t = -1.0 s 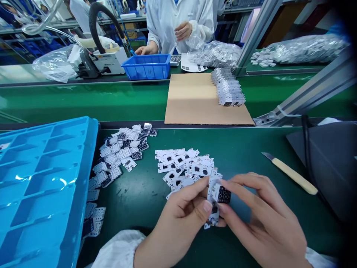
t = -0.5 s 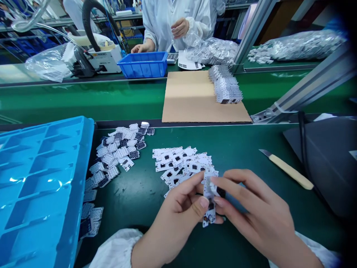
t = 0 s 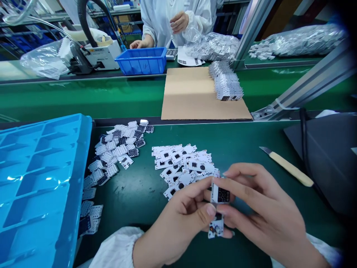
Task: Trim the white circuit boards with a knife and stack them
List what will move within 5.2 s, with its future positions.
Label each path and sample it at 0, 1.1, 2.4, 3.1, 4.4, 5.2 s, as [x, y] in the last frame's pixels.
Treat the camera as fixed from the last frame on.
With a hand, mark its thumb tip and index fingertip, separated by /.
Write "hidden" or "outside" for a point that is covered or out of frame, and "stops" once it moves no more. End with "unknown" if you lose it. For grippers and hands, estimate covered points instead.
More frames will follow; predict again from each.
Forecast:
knife with cream handle: [289, 167] [289, 167] [279, 157] [246, 198] hidden [174, 134]
white circuit board: [217, 210] [219, 208] [214, 218] [210, 217] [200, 214] [222, 222]
small black and white display module: [223, 194] [226, 196] [202, 198] [203, 197] [199, 194] [211, 209]
left hand: [221, 204]/[226, 178] [221, 213]/[218, 175] [202, 188]/[208, 196] [205, 191]/[206, 198] [210, 189]/[205, 196] [223, 225]/[216, 190]
right hand: [224, 197]/[215, 183] [223, 202]/[217, 188] [280, 159]/[281, 163] [236, 195]/[236, 193] unknown

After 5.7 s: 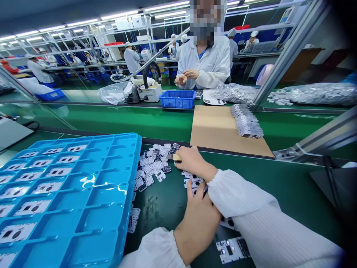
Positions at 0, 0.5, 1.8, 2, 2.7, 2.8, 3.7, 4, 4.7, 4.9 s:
knife with cream handle: [176, 157] [280, 200] [262, 221] [272, 225] [264, 232] [264, 232] [250, 222] [259, 209] [250, 208] [250, 209]
white circuit board: hidden [213, 193] [226, 214] [228, 209] [233, 212] [234, 212] [227, 212] [229, 223] stops
small black and white display module: hidden [256, 198] [235, 206] [241, 205] [239, 206] [240, 206] [225, 203] [223, 206] [225, 211] [225, 211]
left hand: [218, 206]/[228, 192] [213, 198]/[215, 188] [230, 204]/[236, 199] [233, 209]/[240, 195] [242, 217]/[252, 207] [242, 218]/[252, 206] [231, 201]/[233, 199] [228, 201]/[230, 203] [231, 206]/[232, 210] [232, 207]/[233, 210]
right hand: [174, 163]/[178, 160] [251, 200]/[247, 195] [241, 207]/[231, 198] [242, 207]/[237, 196] [243, 208]/[237, 198] [243, 208]/[237, 198] [230, 216]/[227, 194] [256, 213]/[240, 185] [248, 201]/[255, 207] [247, 204]/[255, 208]

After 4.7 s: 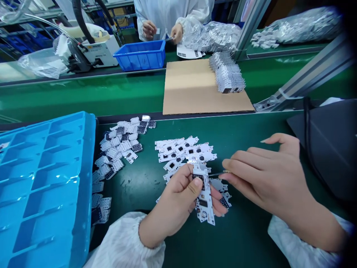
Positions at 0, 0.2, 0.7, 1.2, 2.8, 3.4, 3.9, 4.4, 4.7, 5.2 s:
knife with cream handle: [224, 173] [225, 174] [230, 184] [235, 175] [133, 147] [255, 166] [232, 197] [232, 198] [224, 202] [242, 172]
white circuit board: [204, 195] [203, 194] [208, 207] [204, 200] [239, 151] stops
white circuit board: hidden hidden hidden hidden hidden [202, 167] [204, 178] [205, 177] [201, 182] [198, 190]
small black and white display module: [199, 181] [199, 181] [206, 192] [202, 185] [241, 150] stops
small black and white display module: hidden hidden hidden hidden hidden [228, 151] [210, 173] [211, 173] [202, 175] [192, 177]
left hand: [203, 176]/[205, 179] [204, 177]/[206, 179] [218, 187]/[212, 194] [211, 181]/[210, 185] unknown
right hand: [222, 166]/[230, 170] [221, 169]/[230, 170] [228, 181]/[247, 191] [224, 174]/[239, 180] [134, 150]/[134, 148] [230, 158]/[227, 149] [213, 173]/[210, 167] [214, 174]/[212, 169] [213, 176]/[204, 174] [218, 167]/[218, 150]

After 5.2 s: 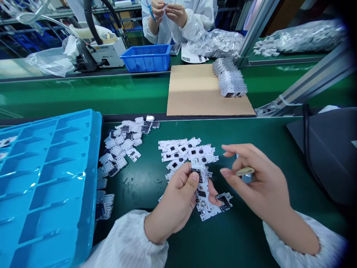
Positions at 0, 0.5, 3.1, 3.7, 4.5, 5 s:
knife with cream handle: [245, 172] [228, 175] [132, 136] [266, 166] [235, 187] [234, 188]
white circuit board: [202, 188] [204, 190] hidden hidden hidden [230, 156]
small black and white display module: [196, 176] [202, 179] hidden hidden hidden [231, 158]
small black and white display module: hidden hidden hidden [237, 170] [212, 171] [214, 174]
right hand: [221, 167]/[222, 151] [225, 169]/[233, 173] [129, 145]/[136, 144] [238, 172]/[229, 159] [216, 173]/[209, 165] [211, 178]/[213, 169]

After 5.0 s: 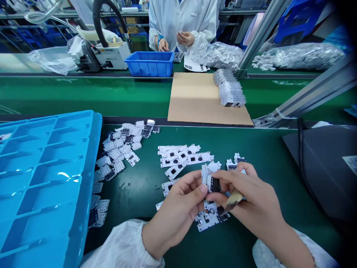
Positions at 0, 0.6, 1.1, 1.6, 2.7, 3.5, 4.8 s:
knife with cream handle: [234, 199] [230, 195] [228, 199] [239, 202] [230, 218] [241, 221] [242, 209]
small black and white display module: [214, 184] [212, 181] [214, 181] [213, 181] [208, 187] [208, 191] [207, 194]
left hand: [209, 181]/[214, 171] [208, 180]/[212, 168] [206, 177]/[211, 169] [210, 185]/[213, 171] [215, 191]/[205, 195] [210, 188]/[208, 194] [206, 190]/[202, 198]
right hand: [210, 188]/[213, 179] [215, 183]/[207, 176] [217, 183]/[207, 177] [216, 185]/[210, 177] [216, 189]/[205, 184] [215, 198]/[209, 186] [217, 193]/[215, 193]

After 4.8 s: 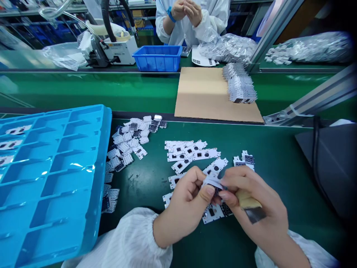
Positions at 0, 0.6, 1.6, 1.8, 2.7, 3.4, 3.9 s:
knife with cream handle: [250, 203] [246, 177] [236, 193] [234, 190] [240, 184] [240, 190] [239, 188]
white circuit board: [213, 185] [202, 185] [213, 189] [212, 190] [213, 198] [213, 200] [217, 204]
small black and white display module: [215, 188] [200, 175] [212, 186] [211, 187] [211, 189] [211, 195] [215, 195]
left hand: [214, 183]/[209, 191] [203, 167]/[204, 179] [224, 182]/[211, 192] [220, 182]/[209, 192] [211, 178]/[216, 194] [213, 189]/[215, 198] [217, 189]/[220, 195]
right hand: [224, 187]/[223, 186] [241, 175]/[231, 166] [239, 187]/[245, 198] [236, 187]/[251, 204] [218, 192]/[219, 184] [220, 196]/[219, 195] [226, 193]/[219, 195]

